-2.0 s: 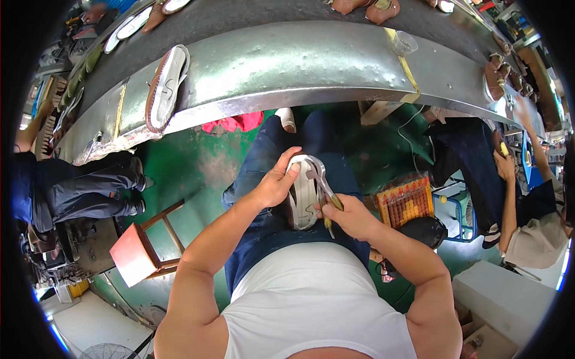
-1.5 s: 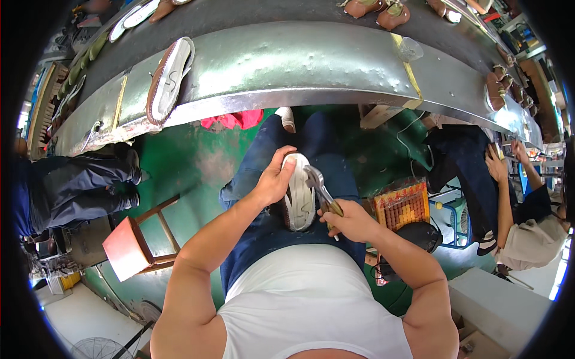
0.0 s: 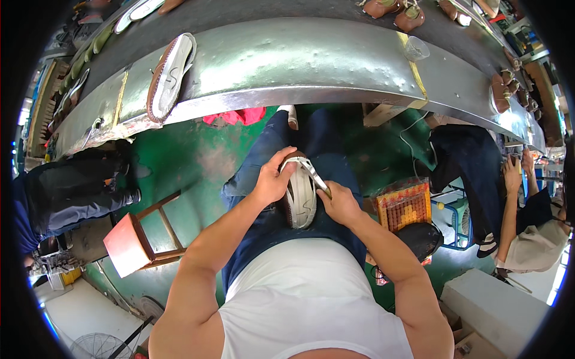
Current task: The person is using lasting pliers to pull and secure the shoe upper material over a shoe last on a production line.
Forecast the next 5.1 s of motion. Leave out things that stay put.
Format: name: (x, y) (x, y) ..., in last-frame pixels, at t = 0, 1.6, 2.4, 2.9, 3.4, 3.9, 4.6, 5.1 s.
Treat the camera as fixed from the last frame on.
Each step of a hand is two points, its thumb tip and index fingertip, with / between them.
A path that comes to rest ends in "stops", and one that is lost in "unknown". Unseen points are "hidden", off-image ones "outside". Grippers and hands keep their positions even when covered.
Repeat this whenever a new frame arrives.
metal lasting pliers: (315, 178) (315, 222) (358, 159) (331, 185) (335, 206) (369, 183) (326, 207) (314, 204)
brown leather shoe on last: (299, 191) (302, 197) (318, 185) (249, 170) (272, 193) (297, 180) (311, 191) (306, 186)
left hand: (294, 166)/(294, 151) (281, 190)/(285, 167) (313, 211)/(307, 157) (251, 153)/(276, 154) (267, 188)/(276, 185) (290, 169)/(287, 174) (293, 215)/(291, 180) (284, 180)/(290, 178)
right hand: (319, 191)/(323, 186) (311, 232)/(312, 200) (338, 204)/(345, 162) (341, 197)/(340, 176) (356, 209)/(356, 198) (370, 205)/(372, 202) (342, 221)/(340, 203) (328, 216)/(331, 209)

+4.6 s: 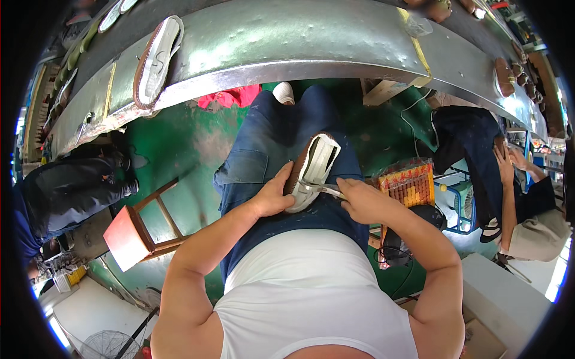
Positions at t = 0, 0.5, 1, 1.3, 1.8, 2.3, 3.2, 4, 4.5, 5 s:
metal lasting pliers: (327, 189) (314, 186) (332, 171) (334, 166) (318, 145) (326, 165) (339, 186) (332, 178) (320, 179) (347, 173)
left hand: (292, 198)/(290, 161) (282, 161)/(288, 159) (298, 173)/(295, 151) (301, 177)/(303, 154) (296, 178)/(301, 156) (299, 195)/(286, 158) (298, 174)/(296, 167) (300, 176)/(294, 163) (296, 165)/(293, 150) (306, 168)/(307, 144)
right hand: (343, 203)/(341, 185) (328, 199)/(332, 191) (348, 182)/(348, 176) (347, 184)/(352, 177) (325, 166)/(328, 157) (329, 174)/(340, 176) (347, 204)/(347, 195) (346, 196)/(353, 192) (322, 202)/(327, 200) (345, 186)/(343, 191)

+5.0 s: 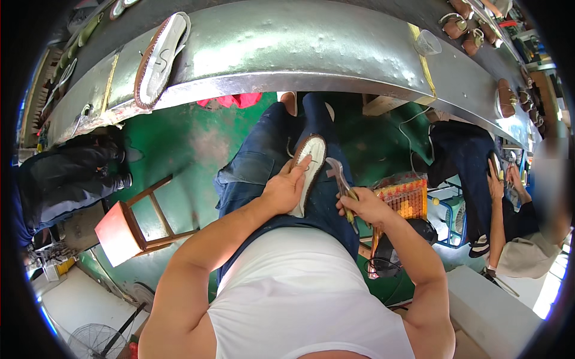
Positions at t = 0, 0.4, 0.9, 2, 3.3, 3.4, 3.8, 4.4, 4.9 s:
metal lasting pliers: (342, 184) (311, 162) (349, 119) (373, 42) (312, 176) (312, 176) (300, 165) (320, 199) (321, 160)
brown leather shoe on last: (305, 174) (304, 175) (294, 171) outside stops
brown leather shoe on last: (162, 59) (162, 59) (162, 59) (150, 76) (289, 177) (289, 177) (285, 178) (285, 177) (299, 202)
left hand: (302, 177)/(305, 153) (301, 180)/(281, 155) (281, 187)/(279, 160) (179, 20)/(164, 18) (280, 152)/(279, 131) (282, 154)/(282, 131) (277, 152)/(278, 136) (281, 162)/(273, 137) (295, 223)/(287, 183)
right hand: (340, 197)/(338, 201) (316, 174)/(325, 176) (356, 141)/(367, 118) (378, 56)/(391, 45) (310, 192)/(304, 193) (311, 187)/(303, 192) (302, 179)/(307, 173) (331, 212)/(329, 201) (310, 184)/(309, 172)

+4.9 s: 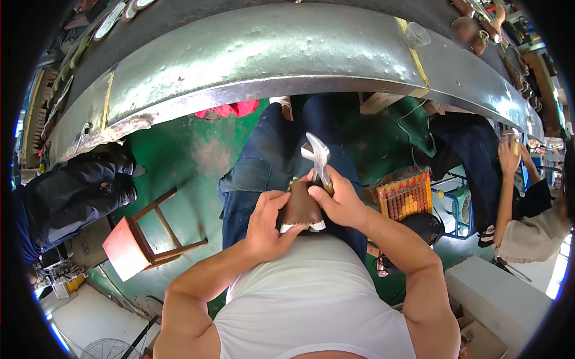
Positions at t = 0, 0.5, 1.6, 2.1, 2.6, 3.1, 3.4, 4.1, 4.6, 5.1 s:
metal lasting pliers: (320, 163) (331, 144) (378, 151) (333, 166) (327, 194) (313, 199) (321, 186) (326, 178) (327, 164) (361, 169)
brown leather shoe on last: (302, 206) (312, 200) (317, 163) (303, 181) (308, 181) (308, 181) (315, 180) (309, 179) (309, 175) (299, 160)
left hand: (299, 228)/(288, 188) (288, 207)/(298, 164) (308, 180)/(304, 148) (298, 169)/(291, 173) (306, 203)/(295, 173) (305, 208)/(297, 176) (306, 206)/(296, 165) (296, 176)/(296, 158) (306, 198)/(312, 169) (289, 174)/(277, 136)
right hand: (310, 188)/(309, 175) (328, 181)/(330, 171) (365, 170)/(367, 169) (314, 186)/(329, 174) (341, 207)/(343, 194) (323, 211)/(329, 206) (339, 198)/(340, 194) (339, 192)/(342, 185) (328, 174)/(338, 175) (359, 171)/(356, 177)

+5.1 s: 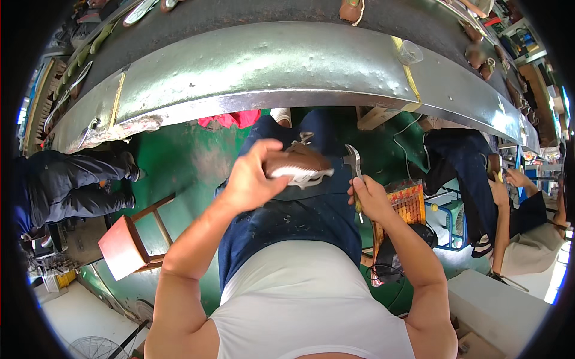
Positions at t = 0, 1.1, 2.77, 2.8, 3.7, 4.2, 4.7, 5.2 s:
metal lasting pliers: (357, 178) (326, 202) (335, 194) (335, 194) (316, 190) (343, 181) (363, 153) (438, 73)
brown leather shoe on last: (298, 166) (304, 192) (311, 187) (311, 186) (308, 189) (307, 173) (281, 44) (363, 9)
left hand: (288, 178)/(278, 142) (290, 188)/(289, 188) (307, 195)/(308, 170) (308, 195)/(311, 171) (302, 214)/(289, 182) (308, 199)/(285, 168) (297, 88)/(270, 66) (368, 29)/(345, 10)
right hand: (355, 179)/(352, 186) (336, 219)/(342, 215) (336, 204)/(341, 209) (337, 205)/(340, 212) (322, 203)/(331, 203) (346, 179)/(337, 191) (358, 172)/(363, 166) (437, 82)/(448, 81)

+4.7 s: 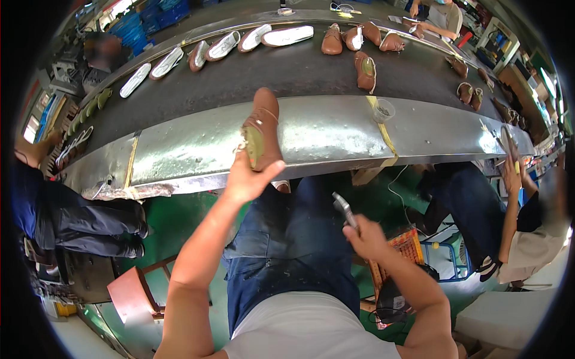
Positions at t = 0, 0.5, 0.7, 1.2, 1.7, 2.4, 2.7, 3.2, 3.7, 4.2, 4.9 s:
metal lasting pliers: (347, 213) (413, 119) (412, 122) (420, 131) (426, 142) (415, 124) (410, 150) (333, 242) (322, 246) (311, 242) (311, 237)
brown leather shoe on last: (261, 130) (334, 76) (351, 66) (358, 71) stops
brown shoe with white underside: (287, 37) (287, 37) (287, 37) (287, 37) (287, 40) (237, 108) (222, 137) (226, 149) (288, 245) (287, 246) (292, 245)
brown shoe with white underside: (254, 38) (254, 38) (254, 38) (254, 38) (269, 28) (220, 81) (186, 117) (186, 138) stops
left hand: (281, 164)/(258, 144) (343, 94)/(321, 77) (354, 91)/(338, 65) (260, 50)/(247, 43) (282, 41)/(264, 41) (216, 114)/(204, 114) (203, 167)/(187, 141) (245, 109)/(242, 103) (287, 227)/(281, 197) (281, 221)/(282, 202) (289, 219)/(290, 204)
right hand: (343, 231)/(349, 224) (413, 129)/(423, 124) (413, 131)/(423, 127) (419, 138)/(429, 132) (423, 149)/(432, 141) (415, 132)/(425, 126) (400, 157)/(408, 152) (333, 252)/(325, 243) (324, 262)/(323, 259) (311, 254)/(301, 256) (314, 254)/(310, 258)

